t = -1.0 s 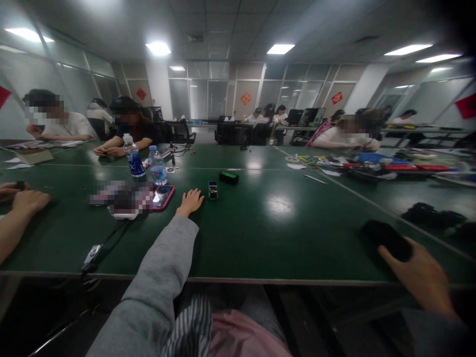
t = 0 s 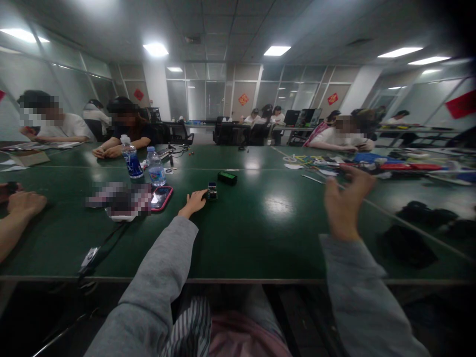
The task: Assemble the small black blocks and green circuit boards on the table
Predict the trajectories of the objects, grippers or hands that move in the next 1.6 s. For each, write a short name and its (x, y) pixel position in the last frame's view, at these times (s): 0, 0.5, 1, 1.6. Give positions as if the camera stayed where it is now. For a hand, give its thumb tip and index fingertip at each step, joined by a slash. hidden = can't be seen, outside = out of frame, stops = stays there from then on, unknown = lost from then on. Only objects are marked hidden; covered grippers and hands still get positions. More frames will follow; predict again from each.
green circuit board with small display: (212, 190) (217, 189) (226, 190) (225, 192)

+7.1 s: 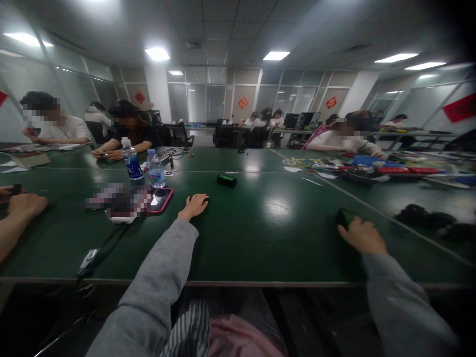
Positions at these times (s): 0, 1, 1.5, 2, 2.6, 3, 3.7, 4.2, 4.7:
black plastic case: (343, 220) (216, 211) stops
green circuit board with small display: (347, 215) (214, 201) stops
black plastic case: (226, 182) (226, 182) (225, 182) (227, 183) (231, 198) (232, 199) (231, 200) (225, 206) (225, 206)
green circuit board with small display: (227, 178) (227, 178) (227, 177) (228, 179) (233, 192) (233, 193) (231, 193) (223, 197) (223, 197)
right hand: (326, 221)/(338, 217) (227, 194)/(231, 182) (229, 192)/(232, 182) (231, 191)/(232, 182) (238, 201)/(235, 197) (239, 201)/(237, 195) (232, 206)/(231, 199) (227, 211)/(225, 203) (227, 212)/(224, 203)

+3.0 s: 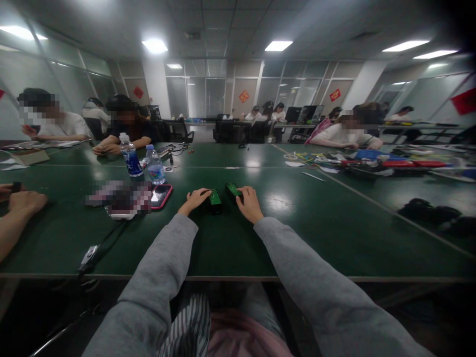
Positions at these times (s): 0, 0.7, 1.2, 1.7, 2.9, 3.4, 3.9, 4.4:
black plastic case: (232, 194) (231, 196) (225, 201) stops
green circuit board with small display: (233, 188) (231, 189) (223, 192) stops
left hand: (210, 191)/(209, 191) (210, 190)/(209, 190) (210, 190)/(209, 189) (210, 189)/(210, 189) (218, 190)/(213, 182) (224, 208)/(218, 186) stops
right hand: (239, 197)/(237, 190) (232, 202)/(231, 194) (227, 207)/(225, 199) (227, 208)/(224, 199) (226, 209)/(225, 197) stops

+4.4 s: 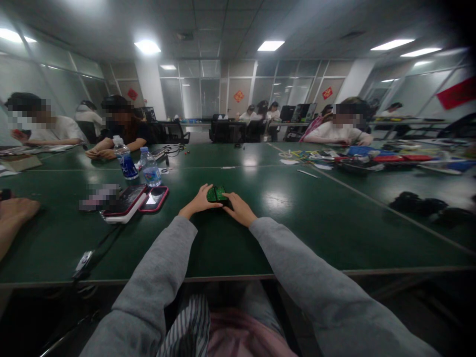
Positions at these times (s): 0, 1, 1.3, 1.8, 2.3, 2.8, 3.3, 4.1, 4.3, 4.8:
black plastic case: (212, 201) (211, 199) (210, 198) (206, 196) (203, 199) stops
green circuit board with small display: (211, 194) (210, 194) (210, 192) (205, 191) (202, 189) stops
black plastic case: (224, 201) (223, 200) (223, 200) (221, 198) (225, 196) (233, 191) (227, 190) (230, 184) stops
green circuit board with small display: (219, 191) (220, 191) (221, 190) (221, 189) (225, 189) (234, 186) hidden hidden hidden hidden
left hand: (221, 206)/(213, 185) (220, 204)/(209, 182) (218, 203)/(208, 182) (214, 199)/(204, 182) (209, 193)/(199, 181) unknown
right hand: (224, 207)/(222, 196) (224, 207)/(218, 196) (225, 206)/(219, 196) (223, 208)/(221, 194) (224, 199)/(230, 187) (235, 195)/(239, 186) (230, 199)/(231, 187) (236, 193)/(229, 184) (231, 195)/(230, 186) (235, 193)/(236, 182)

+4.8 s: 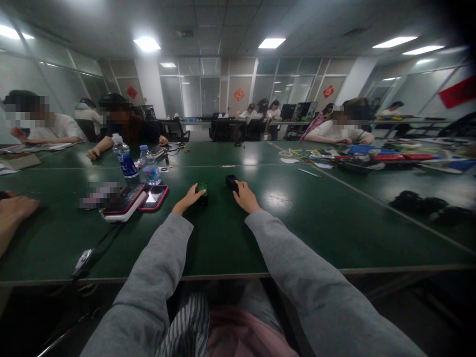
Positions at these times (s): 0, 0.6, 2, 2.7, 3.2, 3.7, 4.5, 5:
black plastic case: (202, 198) (202, 198) (209, 196) (215, 187) (214, 186) (214, 190) (213, 180) (200, 188)
green circuit board with small display: (202, 186) (202, 187) hidden hidden hidden hidden hidden (215, 184)
black plastic case: (231, 182) (247, 183) stops
left hand: (205, 190)/(200, 183) (205, 190)/(199, 183) (204, 187)/(201, 186) (209, 184)/(210, 185) (209, 188)/(211, 189) (208, 193)/(210, 193) (208, 191)/(211, 188) unknown
right hand: (235, 191)/(237, 181) (249, 191)/(253, 181) (213, 202)/(213, 195) (213, 192)/(221, 183) (213, 193)/(219, 182) (213, 198)/(217, 184) (215, 194)/(216, 180) (203, 200)/(202, 188)

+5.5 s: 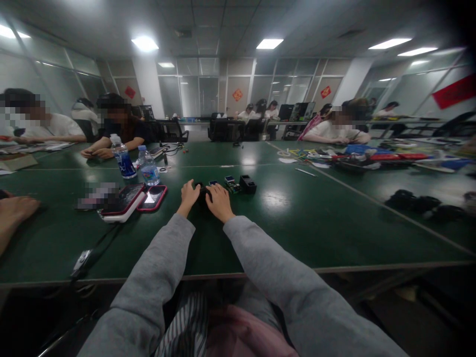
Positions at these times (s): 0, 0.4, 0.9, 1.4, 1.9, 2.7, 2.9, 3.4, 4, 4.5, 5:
right hand: (208, 195)/(206, 188) (211, 197)/(210, 187) (232, 186)/(229, 180) (227, 190)/(225, 187) (225, 191)/(223, 188) (225, 192)/(223, 188) (223, 192)/(222, 186) (217, 196)/(215, 188) (217, 195)/(214, 189) (218, 194)/(215, 186) (225, 195)/(226, 185)

